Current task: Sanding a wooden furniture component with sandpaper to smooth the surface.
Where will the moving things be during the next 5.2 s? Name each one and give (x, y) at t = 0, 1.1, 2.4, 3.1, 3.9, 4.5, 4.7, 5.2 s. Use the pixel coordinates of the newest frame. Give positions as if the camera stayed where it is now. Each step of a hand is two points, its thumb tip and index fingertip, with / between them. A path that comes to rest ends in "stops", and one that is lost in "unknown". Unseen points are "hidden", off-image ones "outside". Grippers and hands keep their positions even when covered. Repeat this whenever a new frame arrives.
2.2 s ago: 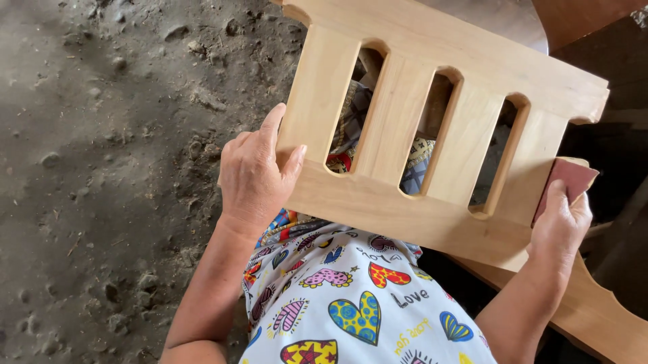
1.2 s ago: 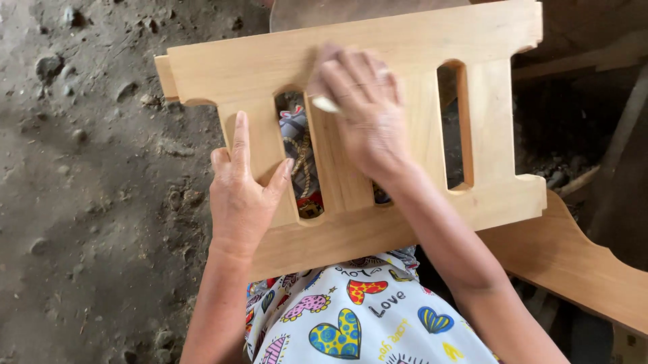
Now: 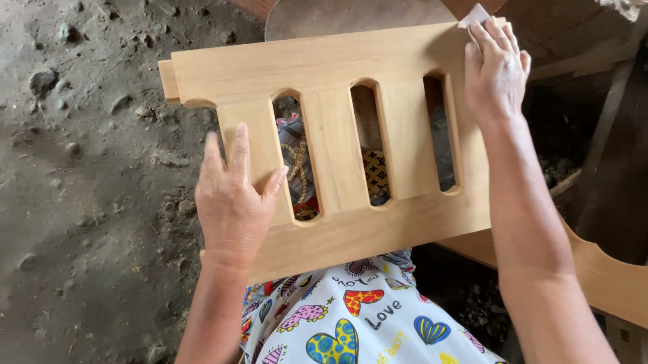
slotted light wooden panel: (372, 142) (375, 141) (366, 146) (359, 149) (360, 146) (361, 141) stops
folded reddish-brown sandpaper: (480, 27) (370, 92) (422, 72) (367, 68) (382, 60) (226, 37) (346, 36) (397, 49)
left hand: (284, 168)/(240, 126) (358, 94)/(363, 79) (455, 106)/(451, 79) (383, 90)/(400, 78) (405, 89)/(418, 76) (278, 45)/(273, 25) (380, 58)/(396, 40) (418, 78)/(435, 68)
right hand: (470, 43)/(471, 25) (476, 125)/(477, 112) (505, 206)/(502, 198) (498, 211)/(495, 203) (497, 212)/(494, 207) stops

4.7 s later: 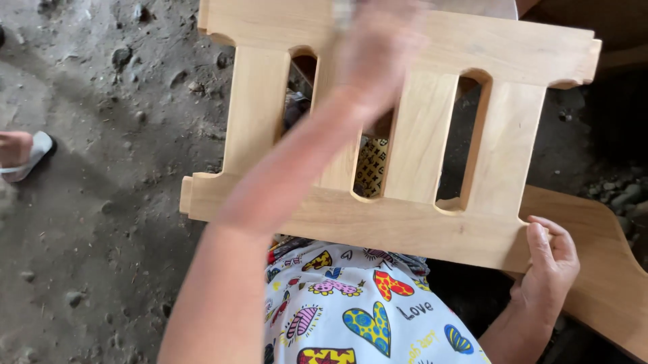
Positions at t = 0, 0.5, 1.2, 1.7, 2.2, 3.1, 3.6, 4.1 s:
slotted light wooden panel: (381, 128) (382, 129) (384, 125) (387, 129) (398, 122) (392, 123) (397, 114) (385, 121)
folded reddish-brown sandpaper: (367, 10) (424, 25) (473, 79) (263, 32) (314, 16) (282, 22) (495, 55) (216, 37)
left hand: (405, 35)/(424, 14) (447, 60)/(468, 47) (493, 123)/(504, 98) (308, 49)/(302, 37) (350, 57)/(361, 17) (311, 46)/(321, 20) (511, 102)/(533, 73) (265, 34)/(260, 27)

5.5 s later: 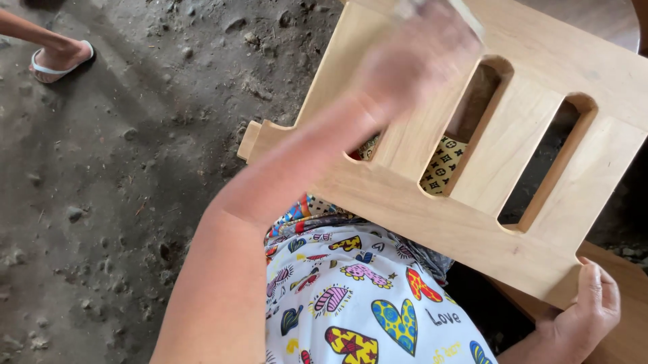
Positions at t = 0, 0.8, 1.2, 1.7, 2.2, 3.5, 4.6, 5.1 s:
slotted light wooden panel: (466, 126) (469, 123) (473, 125) (470, 118) (465, 113) (480, 123) (480, 116) (478, 116)
folded reddish-brown sandpaper: (441, 20) (506, 3) outside outside outside outside outside (474, 56)
left hand: (443, 62)/(472, 40) (501, 39)/(541, 10) (488, 24)/outside (428, 41)/outside (315, 128)/(295, 79) (298, 139)/(299, 144) (342, 91)/(328, 87) (361, 97)/(329, 68)
right hand: (590, 264)/(584, 261) (603, 262)/(592, 258) unknown

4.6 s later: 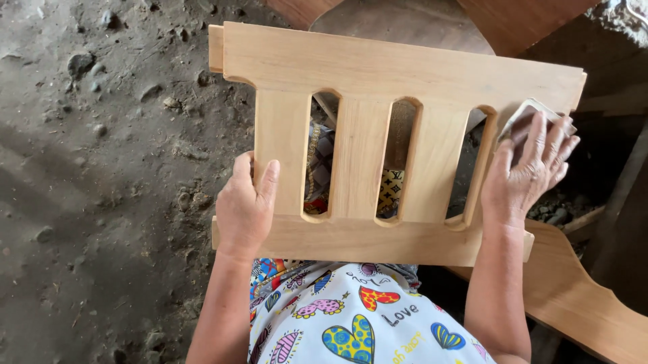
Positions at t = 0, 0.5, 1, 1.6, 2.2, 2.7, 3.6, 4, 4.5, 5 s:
slotted light wooden panel: (398, 159) (397, 160) (398, 159) (399, 159) (393, 161) (398, 159) (413, 117) stops
folded reddish-brown sandpaper: (532, 128) (378, 114) (533, 104) (524, 80) (437, 118) (444, 114) (438, 128) (441, 139) (446, 88) (442, 173)
left hand: (274, 165)/(260, 160) (294, 166)/(256, 144) (296, 168)/(255, 142) (297, 172)/(255, 145) (316, 195)/(263, 143) (350, 254)/(374, 234) (372, 228)/(383, 181) (377, 231)/(384, 181) (374, 226)/(383, 180) (374, 231)/(382, 179)
right hand: (508, 144)/(539, 114) (357, 145)/(365, 109) (512, 111)/(534, 87) (502, 96)/(515, 71) (423, 134)/(433, 106) (431, 130)/(438, 102) (426, 143)/(430, 115) (429, 153)/(432, 127) (436, 103)/(440, 77) (428, 184)/(433, 156)

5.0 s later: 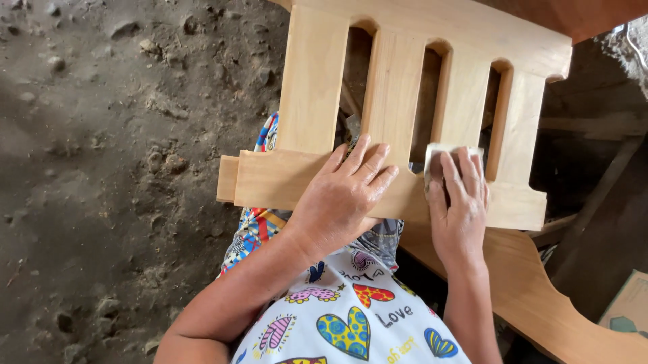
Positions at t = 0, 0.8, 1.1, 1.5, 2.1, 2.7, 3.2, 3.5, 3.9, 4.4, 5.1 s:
folded reddish-brown sandpaper: (453, 170) (457, 135) (465, 91) (456, 146) (453, 177) (454, 131) (471, 76) (472, 104) (453, 138) (458, 135) (451, 136)
left hand: (374, 220)/(394, 167) (373, 214)/(394, 167) (375, 219)/(394, 167) (372, 215)/(394, 167) (375, 219)/(394, 166) (375, 216)/(394, 166) (375, 210)/(397, 166) (376, 214)/(396, 166) (376, 196)/(397, 165) (373, 208)/(398, 166) (375, 196)/(398, 165)
right hand: (437, 178)/(446, 151) (442, 147)/(452, 119) (448, 109)/(458, 82) (443, 158)/(449, 131) (440, 185)/(447, 157) (443, 144)/(448, 117) (460, 85)/(470, 60) (447, 113)/(469, 87) (432, 144)/(455, 116) (434, 124)/(479, 98) (426, 138)/(471, 108)

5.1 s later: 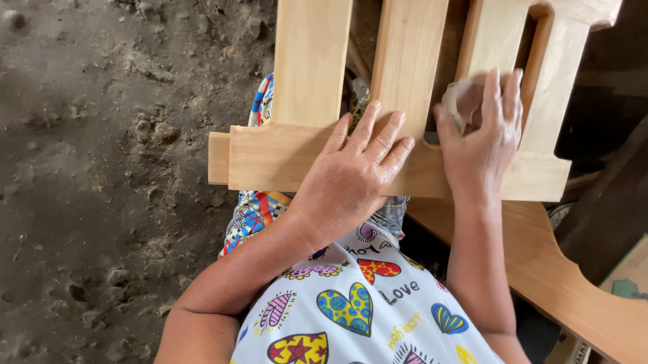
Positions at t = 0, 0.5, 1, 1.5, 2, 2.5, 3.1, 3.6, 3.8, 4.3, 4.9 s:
folded reddish-brown sandpaper: (470, 103) (468, 95) (486, 27) (474, 105) (495, 18) (489, 79) (475, 128) (493, 66) (516, 71) (492, 209) (439, 162)
left hand: (382, 175)/(408, 140) (383, 175)/(408, 141) (383, 180)/(410, 140) (383, 174)/(409, 139) (382, 176)/(410, 142) (385, 185)/(409, 140) (382, 191)/(409, 140) (385, 190)/(409, 138) (394, 199)/(415, 139) (468, 253)/(495, 189) (416, 160)/(432, 156)
right hand: (440, 105)/(495, 68) (443, 97)/(487, 65) (469, 29)/(501, 2) (459, 105)/(505, 61) (477, 30)/outside (467, 78)/(542, 28) (451, 123)/(517, 81) (468, 48)/(532, 11) (509, 52)/(550, 24) (524, 178)/(489, 149) (425, 193)/(445, 166)

